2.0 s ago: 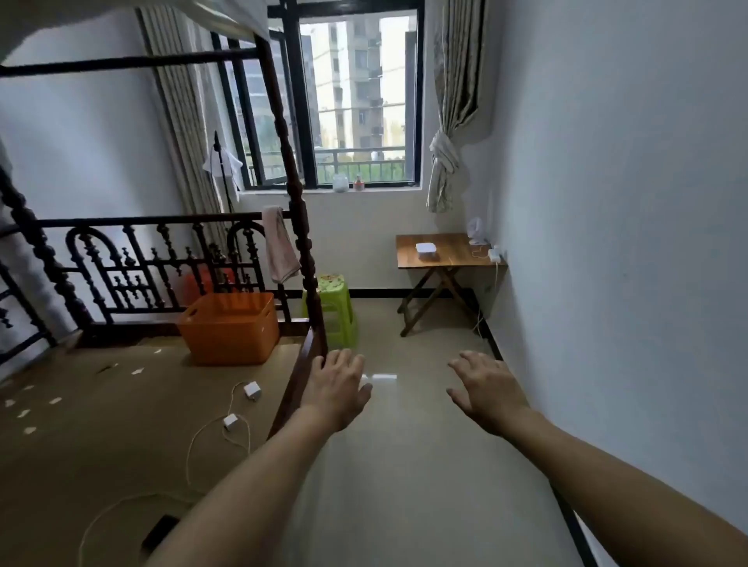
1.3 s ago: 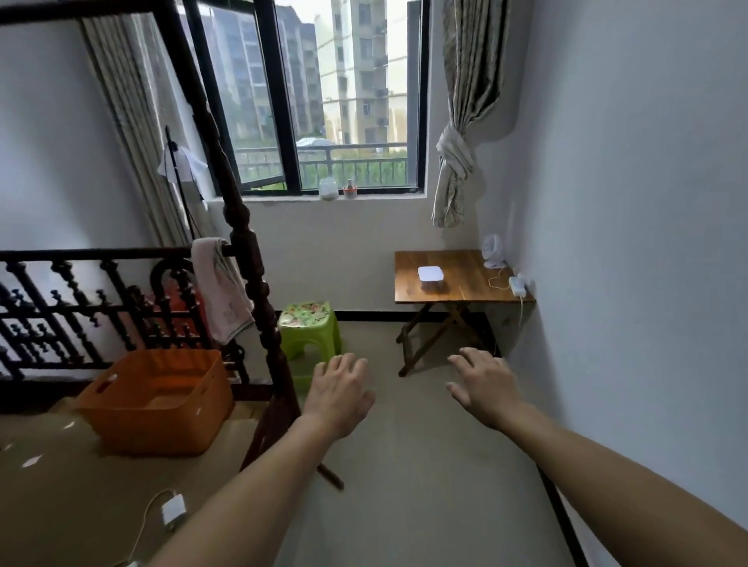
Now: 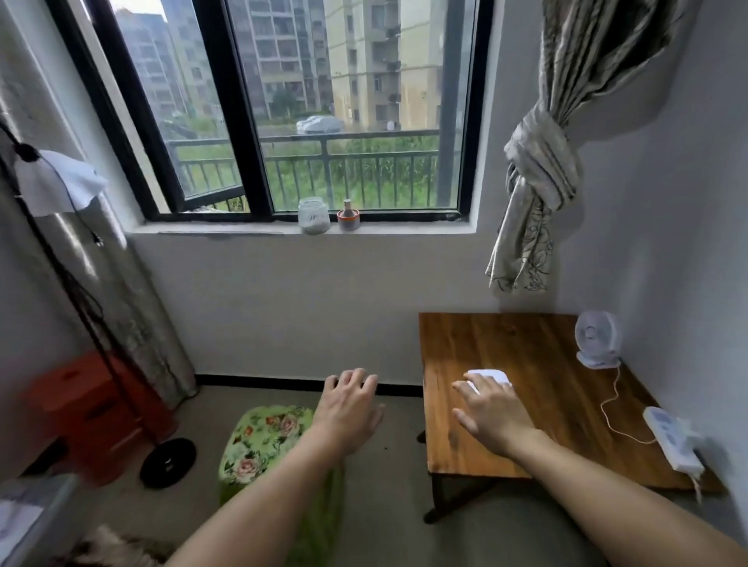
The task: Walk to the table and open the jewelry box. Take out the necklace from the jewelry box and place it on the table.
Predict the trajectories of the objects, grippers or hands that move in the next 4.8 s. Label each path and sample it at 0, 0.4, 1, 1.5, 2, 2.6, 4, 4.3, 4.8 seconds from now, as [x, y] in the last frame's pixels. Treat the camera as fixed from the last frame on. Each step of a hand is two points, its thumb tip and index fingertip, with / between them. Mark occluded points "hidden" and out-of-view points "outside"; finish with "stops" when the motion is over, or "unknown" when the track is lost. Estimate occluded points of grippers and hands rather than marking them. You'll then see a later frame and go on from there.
clear jewelry box with white lid: [489, 379] [489, 379] [489, 379] [489, 379] [489, 379] [487, 391] [486, 399] [489, 403] [482, 392]
left hand: [383, 404]/[377, 377] [372, 338]/[372, 326] [435, 324]/[443, 316] [460, 342]/[473, 338] [470, 366]/[483, 368] [465, 381]/[482, 374] [460, 374]/[476, 363] stops
right hand: [454, 412]/[456, 387] [424, 354]/[429, 341] [473, 342]/[485, 336] [489, 369]/[504, 369] [472, 389]/[487, 398] [468, 399]/[488, 405] [544, 384]/[562, 395] [540, 396]/[565, 408] [503, 387]/[515, 390]

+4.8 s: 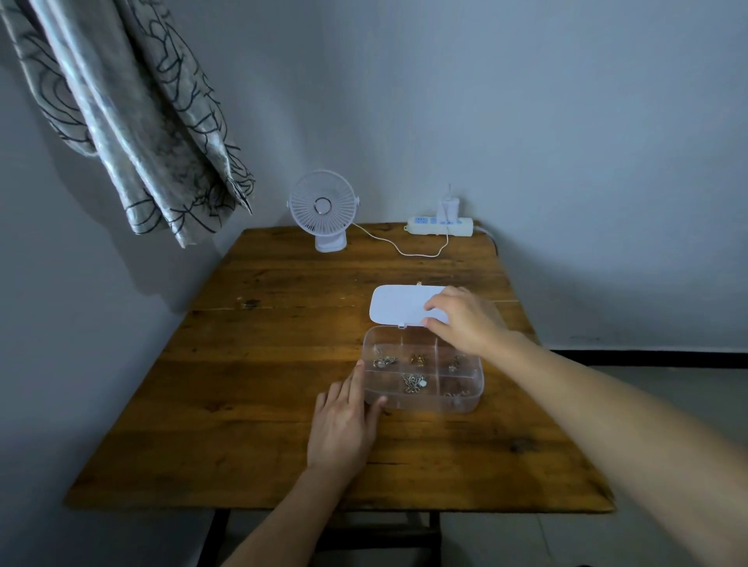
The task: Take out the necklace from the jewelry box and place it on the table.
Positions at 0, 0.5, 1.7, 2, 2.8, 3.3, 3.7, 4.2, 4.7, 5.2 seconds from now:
thin gold necklace: [416, 360] hidden [450, 339] [467, 339] [512, 344] [366, 381] [282, 371] [266, 388] [274, 370] [274, 370]
left hand: [382, 392]/[358, 355] [381, 391]/[357, 354] [396, 385]/[373, 350] [447, 375]/[426, 332] [497, 398]/[504, 407] [315, 449]/[331, 445] [244, 456]/[252, 453] [245, 451]/[245, 460] [307, 439]/[302, 434] [366, 430]/[355, 410]
right hand: [425, 318]/[425, 307] [416, 357]/[417, 369] [455, 330]/[452, 322] [476, 307]/[474, 303] [551, 294]/[547, 289] [425, 298]/[420, 296] [308, 304]/[307, 304] [279, 323]/[283, 318] [352, 310]/[352, 310] [392, 348]/[385, 347]

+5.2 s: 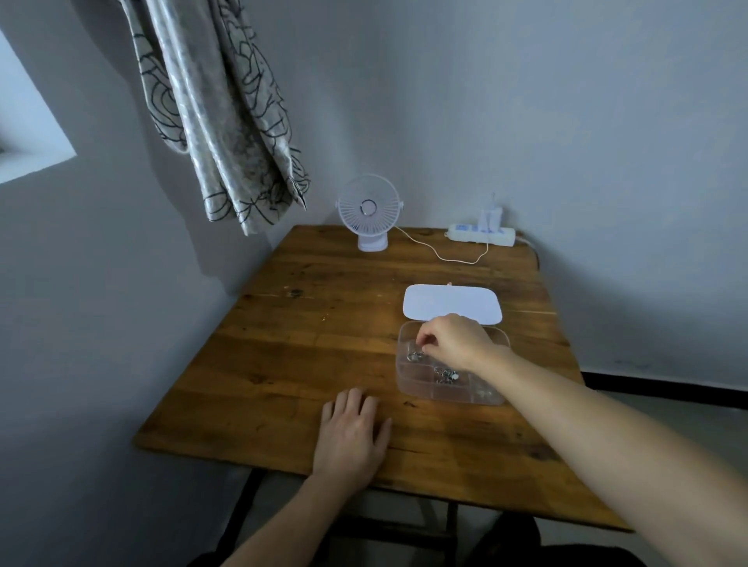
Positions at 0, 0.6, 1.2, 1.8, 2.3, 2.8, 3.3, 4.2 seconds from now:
silver charm chain with round pendant: [415, 357] [411, 357] [447, 341] [456, 401] [473, 434] [474, 433] [506, 447] [513, 443]
left hand: [392, 417]/[383, 398] [391, 416]/[382, 399] [393, 413]/[385, 393] [388, 419]/[385, 406] [434, 432]/[437, 414] [440, 431]/[446, 414] [489, 435]/[486, 413] [476, 444]/[476, 443]
right hand: [423, 344]/[417, 344] [409, 354]/[407, 351] [449, 324]/[445, 312] [464, 395]/[461, 389] [498, 438]/[497, 433] [487, 442]/[487, 435] [546, 435]/[547, 430] [540, 426]/[535, 428]

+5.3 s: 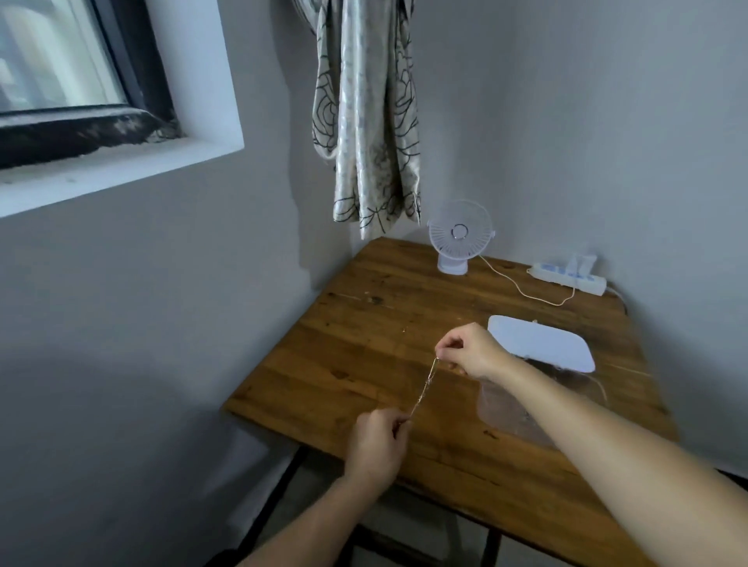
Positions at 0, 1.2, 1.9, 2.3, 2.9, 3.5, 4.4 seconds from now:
silver charm chain with round pendant: [425, 387] [403, 388] stops
long silver necklace: [530, 414] [530, 414] [530, 414] [530, 414] [530, 414] [528, 413] [549, 410]
left hand: [407, 415]/[415, 416] [445, 440]/[442, 432] [497, 441]/[494, 392] stops
right hand: [437, 353]/[435, 356] [509, 351]/[509, 348] [535, 418]/[532, 408] [537, 422]/[535, 411] [547, 422]/[550, 417] [534, 424]/[540, 422] [560, 383]/[557, 393]

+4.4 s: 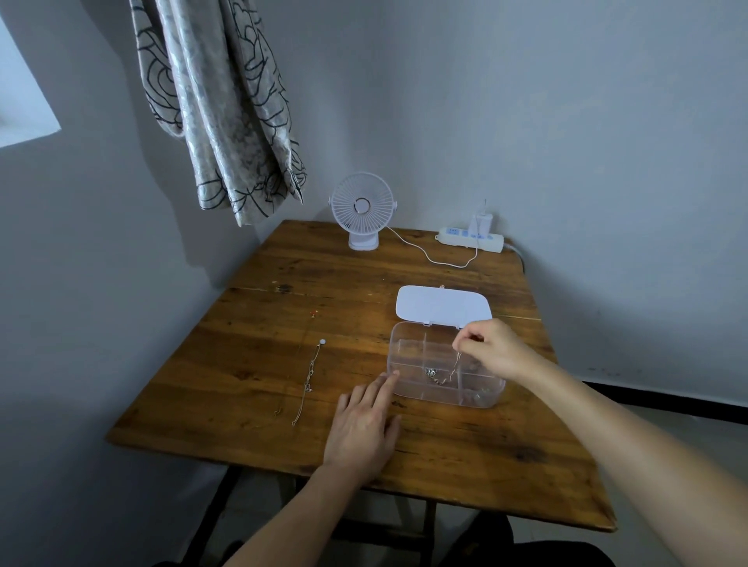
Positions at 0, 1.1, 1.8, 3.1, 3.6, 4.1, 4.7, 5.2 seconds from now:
long silver necklace: [446, 371] [439, 357] [327, 372] stops
fine chain necklace with small pendant: hidden [485, 366] [485, 366] [485, 366] [477, 367] [487, 338] [444, 350] [383, 361]
left hand: [402, 409]/[394, 362] [395, 419]/[408, 423] [316, 436]/[319, 442] [417, 413]/[402, 364] [411, 413]/[399, 365] [412, 412]/[401, 364] [423, 392]/[418, 359] [366, 393]/[372, 397]
right hand: [454, 343]/[453, 352] [483, 278]/[478, 276] [341, 308]/[340, 309] [472, 357]/[468, 349] [478, 366]/[470, 365] [480, 335]/[477, 324] [450, 328]/[444, 319] [401, 326]/[404, 324]

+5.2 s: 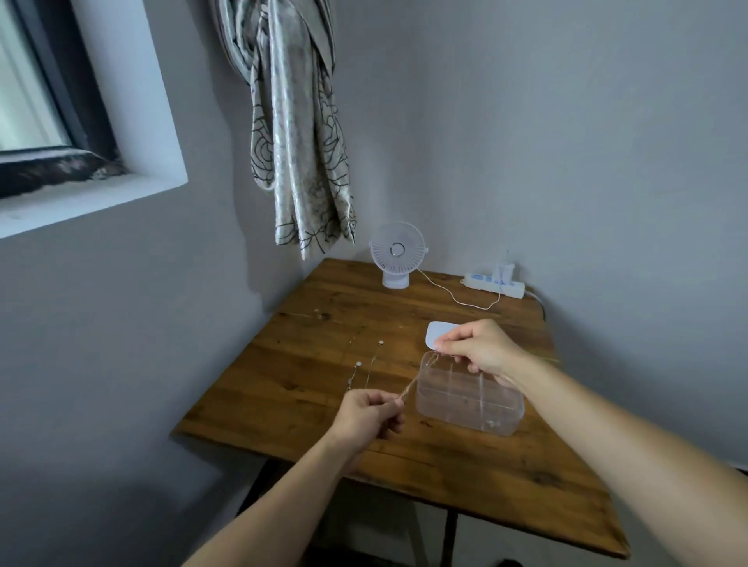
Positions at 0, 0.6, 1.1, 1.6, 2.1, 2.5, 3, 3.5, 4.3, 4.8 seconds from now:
fine chain necklace with small pendant: [417, 376] [324, 369] [300, 370] [315, 375] [322, 365] stops
short silver chain: [496, 424] [496, 424] [496, 424] [496, 424] [496, 424] [496, 424] [493, 422] [497, 382] [413, 398] [388, 405]
left hand: [402, 403]/[407, 407] [295, 411]/[292, 416] [264, 392]/[262, 394] [286, 416]/[283, 425] [301, 433]/[301, 432] [418, 418]/[418, 393] [434, 417]/[426, 378] [433, 418]/[424, 377] [369, 416]/[376, 406] [379, 462]/[389, 458]
right hand: [434, 349]/[436, 347] [340, 332]/[340, 332] [314, 329]/[318, 330] [326, 331]/[332, 333] [377, 319]/[381, 323] [482, 386]/[482, 384] [485, 420]/[492, 416] [500, 376]/[501, 374] [419, 358]/[414, 356] [399, 375]/[396, 374]

